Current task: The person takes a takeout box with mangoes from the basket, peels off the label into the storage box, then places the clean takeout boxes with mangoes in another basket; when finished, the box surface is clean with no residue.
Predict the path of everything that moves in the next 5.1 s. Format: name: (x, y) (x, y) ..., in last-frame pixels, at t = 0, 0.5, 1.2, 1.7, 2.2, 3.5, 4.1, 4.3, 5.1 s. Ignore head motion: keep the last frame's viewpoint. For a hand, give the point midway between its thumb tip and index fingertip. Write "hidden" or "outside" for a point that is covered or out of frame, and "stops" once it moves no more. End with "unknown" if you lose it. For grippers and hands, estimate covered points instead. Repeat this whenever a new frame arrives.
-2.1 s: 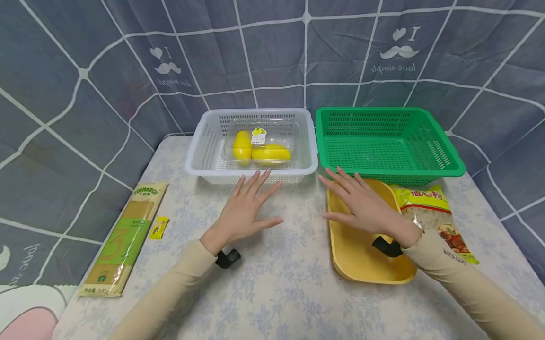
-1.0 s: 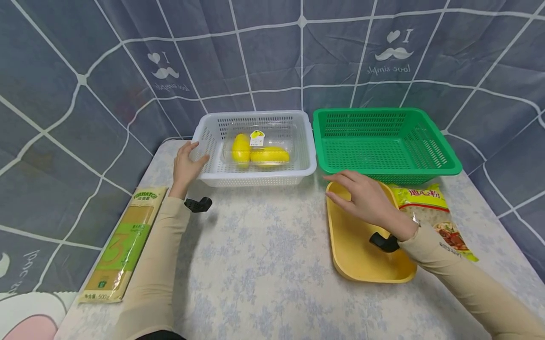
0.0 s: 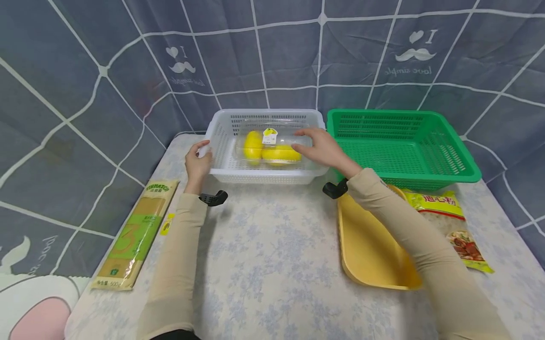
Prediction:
clear plastic takeout box with mangoes: (271, 144) (271, 144) (271, 143) (271, 143) (265, 145) (294, 116) (320, 136) (316, 158) (291, 213)
white and yellow mango label: (270, 136) (270, 136) (270, 136) (270, 136) (263, 138) (293, 108) (320, 130) (317, 151) (291, 208)
right hand: (291, 140) (284, 137) (285, 137) (285, 136) (283, 139) (325, 115) (358, 140) (359, 158) (331, 207)

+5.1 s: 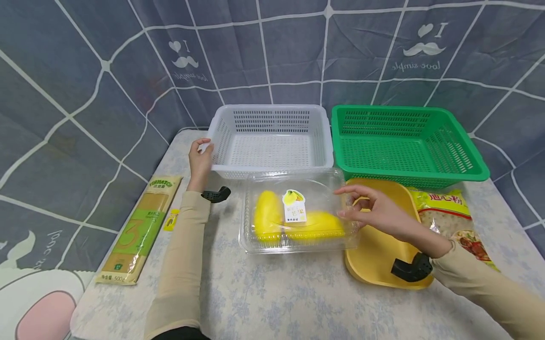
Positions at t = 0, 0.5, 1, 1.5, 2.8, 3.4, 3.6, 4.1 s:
clear plastic takeout box with mangoes: (295, 211) (285, 214) (278, 216) stops
white and yellow mango label: (295, 206) (278, 211) (274, 213) stops
left hand: (208, 142) (208, 142) (208, 142) (205, 140) (266, 214) stops
right hand: (335, 205) (315, 209) (311, 213) (313, 217) (311, 199) (274, 200) (271, 205) (272, 213)

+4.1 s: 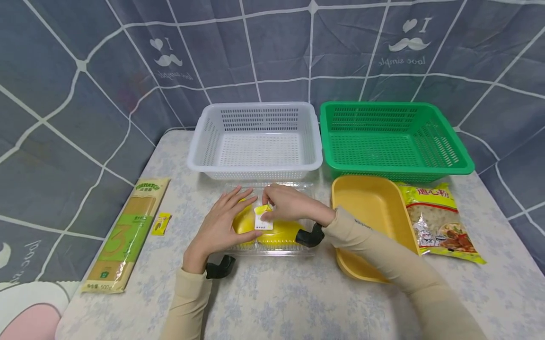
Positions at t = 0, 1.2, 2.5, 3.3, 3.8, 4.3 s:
white and yellow mango label: (264, 217) (276, 207) (361, 221) stops
right hand: (261, 214) (279, 209) (360, 219) (386, 176) (450, 139) (447, 143)

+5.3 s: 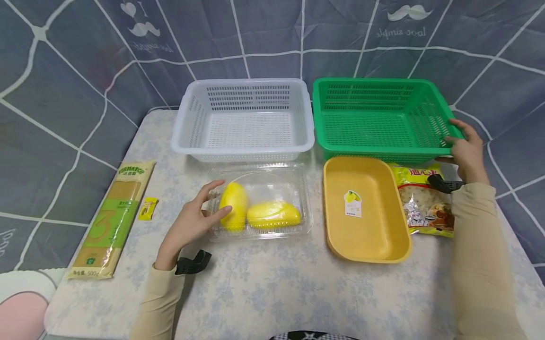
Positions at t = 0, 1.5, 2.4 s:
clear plastic takeout box with mangoes: (260, 200) (378, 115) (377, 121)
left hand: (225, 196) (356, 102) (357, 102)

